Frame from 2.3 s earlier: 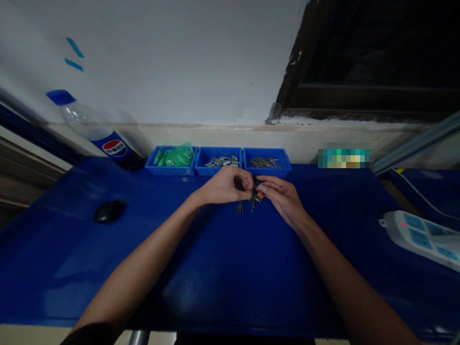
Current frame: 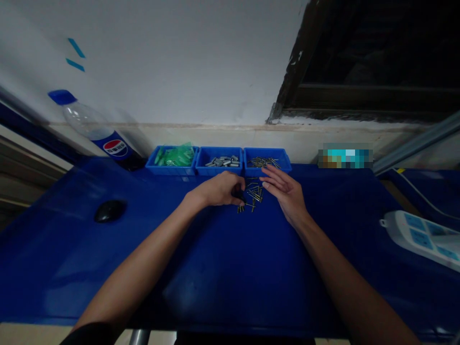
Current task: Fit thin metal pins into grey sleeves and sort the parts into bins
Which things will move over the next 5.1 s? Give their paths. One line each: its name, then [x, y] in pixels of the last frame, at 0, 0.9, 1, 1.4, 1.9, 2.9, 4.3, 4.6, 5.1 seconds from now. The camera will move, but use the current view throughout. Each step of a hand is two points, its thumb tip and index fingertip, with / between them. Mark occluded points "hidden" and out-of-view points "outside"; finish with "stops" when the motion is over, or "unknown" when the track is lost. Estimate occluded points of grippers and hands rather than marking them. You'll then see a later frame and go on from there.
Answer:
thin metal pin: hidden hidden hidden [242, 191] [253, 185] [255, 182] hidden hidden hidden
thin metal pin: hidden hidden hidden hidden hidden hidden hidden [242, 183] [253, 185]
left hand: [243, 204]/[244, 192] [238, 197]/[245, 197] [238, 197]/[245, 196] [236, 193]/[245, 191] [250, 186]/[253, 183] [248, 183]/[252, 184] [234, 193]/[237, 196] [239, 183]/[243, 184] [248, 186]/[251, 182]
right hand: [263, 184]/[266, 167] [261, 185]/[262, 174] [262, 185]/[262, 174] [261, 185]/[262, 174] [256, 188]/[256, 183] [260, 185]/[259, 180] [268, 181]/[267, 170] [266, 181]/[266, 171] [258, 188]/[256, 181]

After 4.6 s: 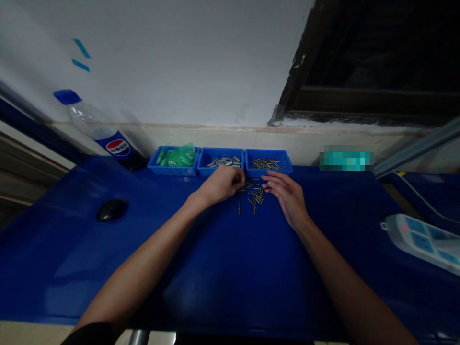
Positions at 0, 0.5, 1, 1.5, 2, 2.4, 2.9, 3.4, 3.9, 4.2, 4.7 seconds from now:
thin metal pin: [243, 184] [254, 186] hidden hidden hidden hidden hidden hidden hidden hidden hidden
thin metal pin: hidden hidden hidden [242, 191] [255, 187] [256, 188] hidden hidden hidden hidden hidden
thin metal pin: [240, 209] [240, 209] [240, 209] [240, 209] [240, 209] [240, 209] [240, 209] [246, 198] [252, 185] [252, 189] [258, 184]
left hand: [241, 184]/[244, 185] [250, 187]/[253, 183] [238, 197]/[244, 191] [236, 191]/[239, 193] [252, 189]/[253, 187] [255, 190]/[254, 187] [241, 203]/[247, 198] [233, 200]/[244, 198] [247, 186]/[255, 182] [252, 182]/[256, 176] [254, 184]/[257, 177]
right hand: [267, 182]/[267, 173] [259, 189]/[257, 182] [270, 180]/[269, 174] [271, 180]/[271, 171] [260, 188]/[258, 183] [261, 188]/[259, 184] [273, 180]/[273, 166] [272, 181]/[270, 171] [261, 186]/[260, 178] [250, 197]/[257, 192] [262, 185]/[262, 182]

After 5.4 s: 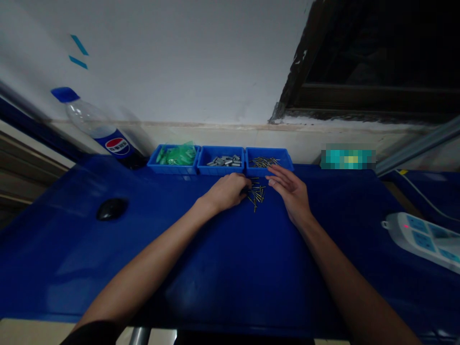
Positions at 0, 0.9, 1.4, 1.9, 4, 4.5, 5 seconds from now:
left hand: [242, 195]/[251, 190] [245, 192]/[259, 189] [243, 185]/[253, 184] [243, 187]/[252, 191] [244, 188]/[252, 192] [256, 186]/[259, 182] [258, 186]/[259, 180]
right hand: [269, 181]/[271, 166] [269, 183]/[268, 179] [268, 188]/[263, 184] [263, 193]/[256, 188] [270, 181]/[272, 169] [269, 182]/[269, 173] [261, 187]/[261, 183]

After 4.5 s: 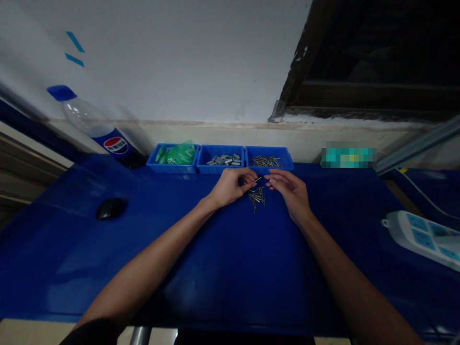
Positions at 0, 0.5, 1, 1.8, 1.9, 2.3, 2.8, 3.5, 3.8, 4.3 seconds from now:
left hand: [256, 185]/[259, 181] [259, 185]/[259, 179] [247, 184]/[253, 180] [253, 185]/[254, 179] [253, 186]/[254, 179] [255, 188]/[256, 176] [253, 193]/[257, 189] [254, 189]/[255, 183] [249, 192]/[257, 189] [247, 189]/[254, 183]
right hand: [269, 180]/[269, 172] [261, 186]/[261, 182] [270, 181]/[270, 164] [267, 181]/[264, 173] [265, 182]/[262, 176] [261, 187]/[257, 184] [269, 183]/[268, 168] [270, 183]/[268, 173] stops

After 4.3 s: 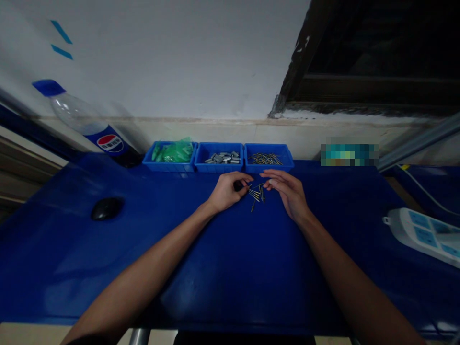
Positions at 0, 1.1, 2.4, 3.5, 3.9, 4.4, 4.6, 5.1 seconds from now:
right hand: [269, 181]/[265, 171] [256, 190]/[254, 185] [267, 182]/[265, 170] [267, 181]/[265, 171] [266, 182]/[264, 172] [257, 189]/[254, 182] [258, 189]/[255, 180] [272, 180]/[267, 166]

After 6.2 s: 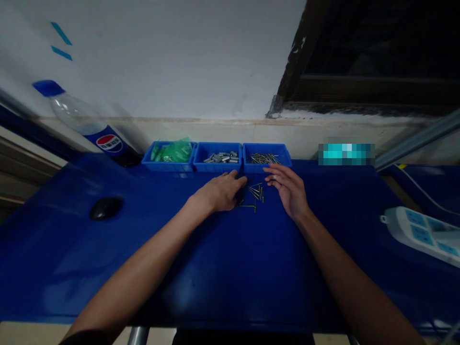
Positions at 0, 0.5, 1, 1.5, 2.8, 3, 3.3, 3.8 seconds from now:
left hand: [232, 197]/[243, 190] [242, 208]/[246, 194] [235, 192]/[243, 193] [243, 184]/[251, 185] [245, 194]/[248, 196] [246, 191]/[246, 197] [247, 193]/[247, 195] [249, 184]/[251, 182]

